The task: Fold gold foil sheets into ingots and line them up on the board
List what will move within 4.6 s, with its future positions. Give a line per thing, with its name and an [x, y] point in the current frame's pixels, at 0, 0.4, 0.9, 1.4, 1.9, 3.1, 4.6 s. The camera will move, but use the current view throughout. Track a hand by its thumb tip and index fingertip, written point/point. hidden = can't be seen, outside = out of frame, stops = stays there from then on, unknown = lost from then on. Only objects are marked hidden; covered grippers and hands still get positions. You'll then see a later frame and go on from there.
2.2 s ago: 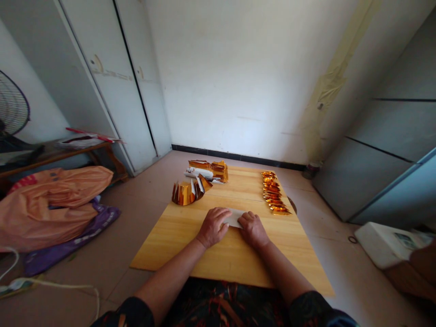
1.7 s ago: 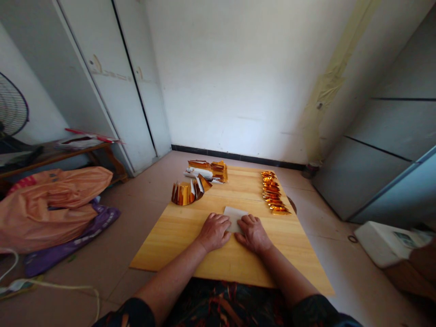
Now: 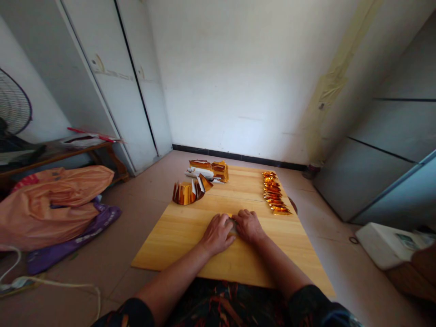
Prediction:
left hand: [234, 237]/[234, 227] [234, 237]/[235, 223] [233, 234]/[233, 226] [233, 231]/[234, 226] [230, 229]/[232, 228] [231, 233]/[234, 229] [229, 227]/[229, 228]
right hand: [236, 223]/[231, 219] [235, 223]/[234, 221] [246, 234]/[241, 229] [242, 229]/[242, 230] [244, 229]/[242, 230] [241, 226]/[241, 226] [238, 229]/[237, 231]

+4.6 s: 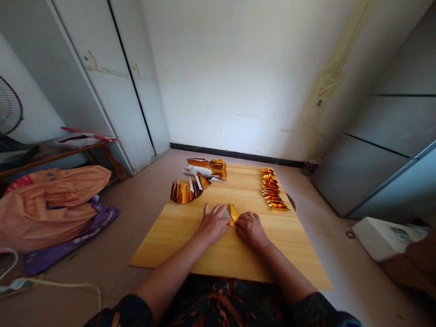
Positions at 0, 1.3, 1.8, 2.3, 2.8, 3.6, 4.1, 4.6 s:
left hand: [227, 224]/[228, 226] [229, 228]/[227, 230] [226, 226]/[225, 232] [223, 232]/[228, 231] [223, 232]/[229, 232] [218, 231]/[228, 226] stops

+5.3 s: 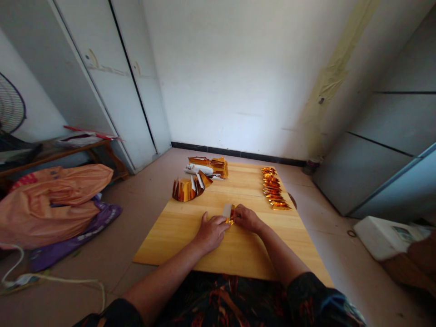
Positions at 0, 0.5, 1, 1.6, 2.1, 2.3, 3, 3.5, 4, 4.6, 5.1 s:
left hand: [221, 230]/[232, 228] [225, 230]/[231, 231] [224, 230]/[233, 227] [229, 230]/[232, 226] [224, 221]/[224, 224] [223, 221]/[222, 224] [226, 222]/[225, 223] [224, 221]/[224, 223] [222, 221]/[224, 222] [222, 226]/[229, 222] [223, 226]/[229, 223]
right hand: [235, 218]/[235, 220] [233, 217]/[234, 219] [236, 217]/[235, 218] [237, 215]/[234, 217] [231, 225]/[232, 228] [232, 224]/[232, 227] [234, 221]/[236, 225] [230, 222]/[232, 225] [235, 221]/[234, 223] [234, 219]/[233, 220] [234, 219]/[233, 219]

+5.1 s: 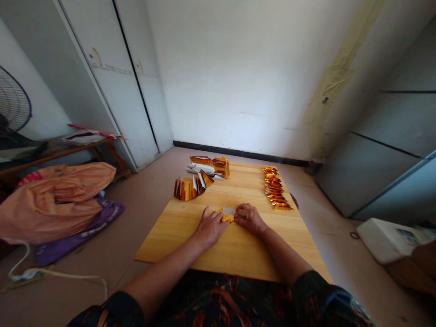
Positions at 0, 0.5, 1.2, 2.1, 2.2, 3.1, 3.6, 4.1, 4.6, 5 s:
right hand: [235, 219]/[234, 218] [235, 215]/[236, 216] [234, 215]/[236, 215] [236, 215]/[235, 213] [238, 214]/[235, 214] [232, 228]/[230, 223] [229, 222]/[228, 225] [227, 221]/[226, 224] [229, 219]/[227, 220] [228, 222]/[225, 224]

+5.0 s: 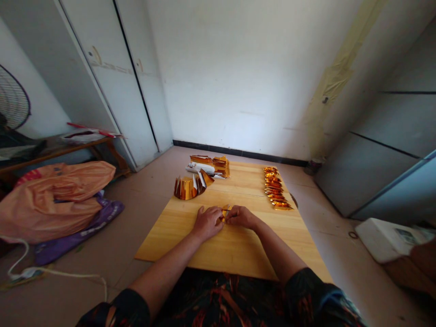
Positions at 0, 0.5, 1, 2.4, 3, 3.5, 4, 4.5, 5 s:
gold foil sheet with white backing: [225, 213] [225, 214] [225, 214] [229, 212] [229, 213] [227, 211] [228, 210] [228, 207] [228, 204]
left hand: [222, 222]/[223, 219] [221, 222]/[223, 219] [222, 221]/[223, 220] [227, 220]/[225, 219] [224, 220]/[224, 220] [220, 219]/[225, 219] [220, 213]/[226, 213] [220, 212]/[226, 212] [220, 206]/[226, 204]
right hand: [228, 222]/[226, 224] [227, 218]/[228, 220] [227, 216]/[227, 218] [238, 214]/[233, 213] [238, 222]/[231, 215] [231, 219]/[230, 224] [231, 215]/[228, 217] [232, 215]/[228, 213] [237, 208]/[231, 205]

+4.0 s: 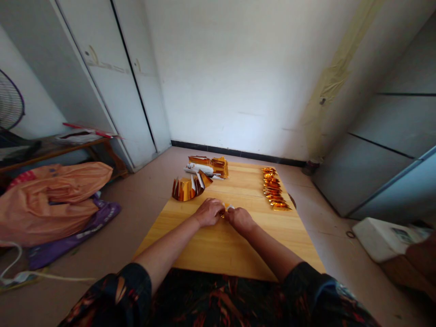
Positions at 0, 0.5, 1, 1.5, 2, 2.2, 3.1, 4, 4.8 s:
left hand: [219, 214]/[224, 214] [218, 213]/[225, 213] [219, 207]/[225, 205] [219, 205]/[224, 202] [220, 204]/[223, 203] [220, 204]/[223, 202] [219, 203]/[222, 201] [218, 208]/[224, 205] [221, 205]/[224, 204]
right hand: [230, 216]/[227, 218] [231, 216]/[226, 214] [235, 209]/[230, 206] [234, 206]/[232, 208] [235, 207]/[234, 207] [235, 205]/[235, 207] [235, 205]/[236, 206] [235, 209]/[233, 208] [231, 206]/[233, 208]

